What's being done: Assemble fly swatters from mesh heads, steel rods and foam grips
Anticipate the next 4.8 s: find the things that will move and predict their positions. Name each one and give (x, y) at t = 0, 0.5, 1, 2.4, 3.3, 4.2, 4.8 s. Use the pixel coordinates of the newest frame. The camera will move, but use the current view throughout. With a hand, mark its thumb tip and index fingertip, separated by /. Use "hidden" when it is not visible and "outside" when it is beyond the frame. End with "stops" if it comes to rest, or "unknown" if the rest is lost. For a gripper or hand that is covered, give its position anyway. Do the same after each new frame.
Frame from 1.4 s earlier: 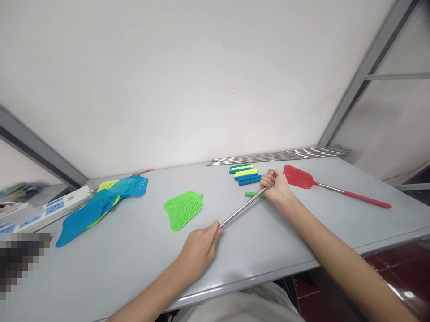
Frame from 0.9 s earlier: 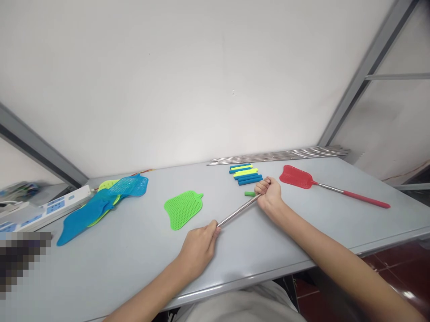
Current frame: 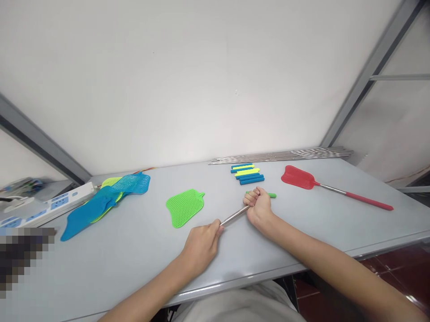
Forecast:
telescopic steel rod: (235, 215) (235, 215) (236, 215) (233, 217) (230, 201) (226, 199) (234, 196)
left hand: (221, 228)/(218, 238) (222, 228)/(219, 237) (223, 228)/(220, 238) (225, 231)/(221, 241) (206, 211)/(213, 221) (202, 208)/(207, 215) (207, 198)/(213, 205)
right hand: (256, 188)/(259, 195) (256, 189)/(259, 196) (255, 190)/(258, 197) (249, 189)/(255, 191) (247, 181)/(246, 183) (244, 186)/(242, 189) (250, 190)/(250, 187)

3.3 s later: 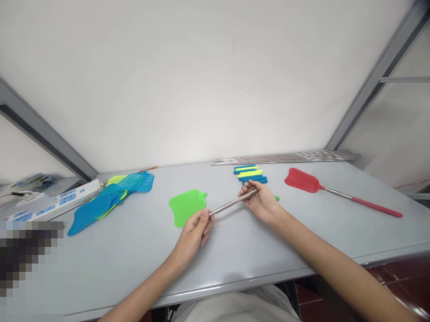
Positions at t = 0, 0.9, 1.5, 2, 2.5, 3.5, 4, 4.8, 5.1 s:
telescopic steel rod: (233, 202) (229, 199) (237, 198) (239, 198) (239, 197) (243, 195) (246, 192) (248, 186) (246, 186)
green mesh swatter head: (187, 206) (187, 206) (187, 206) (187, 206) (187, 206) (193, 206) (201, 203) (201, 196) (202, 196)
left hand: (208, 211)/(215, 222) (205, 208)/(210, 216) (210, 199)/(215, 205) (206, 198)/(215, 203) (198, 195)/(210, 203) (207, 215)/(200, 192) (212, 215)/(207, 187) (212, 212)/(201, 176) (212, 213)/(204, 177)
right hand: (250, 182)/(250, 185) (247, 188)/(245, 190) (254, 191)/(253, 189) (259, 189)/(260, 187) (260, 188)/(262, 186) (263, 185)/(264, 186) (266, 184)/(267, 185) (266, 183)/(268, 182) (263, 182)/(265, 181)

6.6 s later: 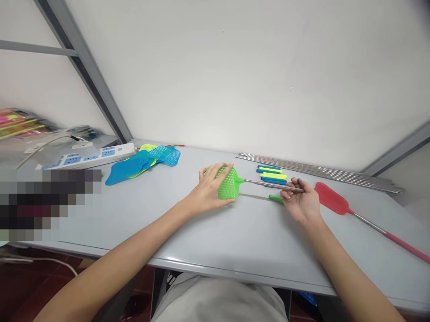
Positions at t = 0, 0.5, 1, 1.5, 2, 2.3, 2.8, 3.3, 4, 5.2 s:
telescopic steel rod: (273, 186) (275, 188) (276, 190) (275, 190) (286, 188) (281, 193) (281, 196) (281, 198) (280, 200) (284, 199)
green mesh swatter head: (225, 183) (225, 186) (226, 189) (227, 190) (233, 180) (231, 192) (234, 197) (235, 202) (234, 203) (238, 206)
left hand: (234, 201)/(235, 165) (234, 205)/(240, 171) (234, 208)/(242, 174) (236, 209)/(242, 174) (228, 177)/(229, 169) (233, 185)/(240, 186) (239, 192)/(244, 189) (242, 198)/(246, 193) (241, 200)/(244, 194) (247, 201)/(248, 192)
right hand: (299, 180)/(298, 183) (300, 180)/(300, 183) (303, 179)/(301, 183) (296, 180)/(296, 184) (308, 181)/(309, 184) (304, 182)/(307, 186) (304, 184)/(310, 194) (301, 187)/(307, 197) (300, 189)/(304, 199) (297, 186)/(302, 197)

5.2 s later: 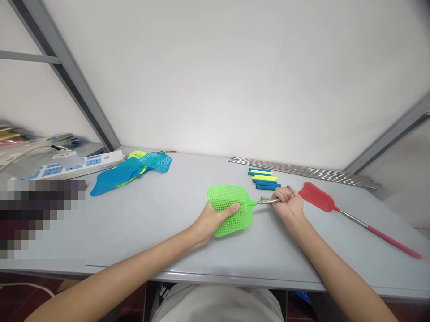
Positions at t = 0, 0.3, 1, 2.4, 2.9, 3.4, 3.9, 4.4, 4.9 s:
telescopic steel rod: (275, 200) (277, 198) (284, 197) (277, 200) (278, 199) (274, 195) (270, 185) (252, 184) (237, 188)
green mesh swatter head: (230, 210) (230, 208) (238, 209) (234, 205) (237, 206) (230, 198) (222, 185) (204, 166) (183, 166)
left hand: (238, 204)/(239, 196) (237, 203)/(240, 196) (239, 211)/(241, 214) (234, 208)/(232, 214) (237, 209)/(235, 215) (229, 194)/(235, 194) (214, 179)/(224, 180) (210, 182)/(213, 174) (215, 180)/(223, 171)
right hand: (287, 187)/(291, 197) (294, 183)/(299, 194) (301, 182)/(307, 192) (295, 187)/(300, 198) (292, 186)/(300, 194) (286, 185)/(294, 192) (285, 178)/(278, 178) (264, 185)/(265, 187) (254, 190)/(251, 194)

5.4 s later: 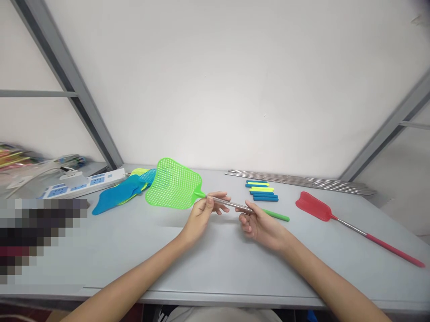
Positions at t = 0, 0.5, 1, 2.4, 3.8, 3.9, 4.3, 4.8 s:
telescopic steel rod: (230, 204) (228, 207) (225, 204) (223, 205) (219, 201) (219, 201) (224, 205) (229, 213)
green mesh swatter head: (175, 186) (168, 204) (162, 197) (163, 191) (160, 183) (160, 183) (168, 185) (180, 210)
green foam grip: (275, 215) (275, 215) hidden (254, 208) (248, 211) (248, 212) (249, 212) (246, 214)
left hand: (215, 198)/(227, 195) (225, 209)/(234, 205) (218, 203)/(227, 203) (215, 200)/(225, 202) (210, 195)/(218, 198) (210, 196)/(218, 198) (220, 202)/(227, 203) (230, 213)/(236, 209)
right hand: (249, 203)/(239, 211) (252, 200)/(240, 212) (259, 196)/(252, 204) (248, 207)/(247, 205) (249, 208)/(247, 213) (249, 208)/(246, 213) (249, 208)/(245, 213) (248, 207)/(239, 212)

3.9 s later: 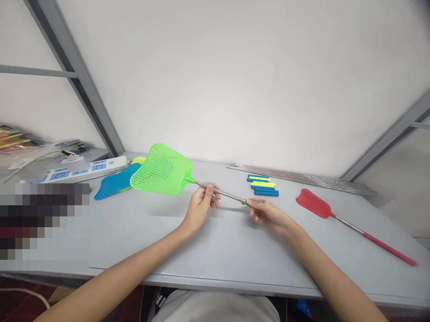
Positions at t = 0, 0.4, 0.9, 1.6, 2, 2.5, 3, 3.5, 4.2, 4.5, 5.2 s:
telescopic steel rod: (221, 192) (225, 196) (230, 204) (224, 193) (217, 194) (214, 203) (214, 211) (219, 215) (223, 217) stops
green mesh swatter head: (163, 171) (170, 174) (181, 199) (164, 180) (175, 162) (178, 177) (175, 189) (183, 196) (187, 197) stops
green foam grip: (250, 205) (250, 205) (247, 207) (248, 198) (243, 216) (237, 220) (234, 223) (238, 226) (241, 229) stops
left hand: (213, 187)/(220, 190) (222, 193)/(229, 195) (232, 205)/(237, 201) (219, 188)/(228, 191) (213, 185)/(224, 189) (194, 179)/(199, 188) (186, 188)/(196, 201) (192, 196)/(203, 207) (198, 198)/(209, 209) stops
right hand: (250, 201)/(247, 206) (250, 201)/(246, 206) (249, 200)/(240, 205) (263, 190)/(257, 191) (244, 209)/(233, 218) (238, 216)/(232, 226) (236, 219)/(232, 232) (237, 221)/(235, 234) stops

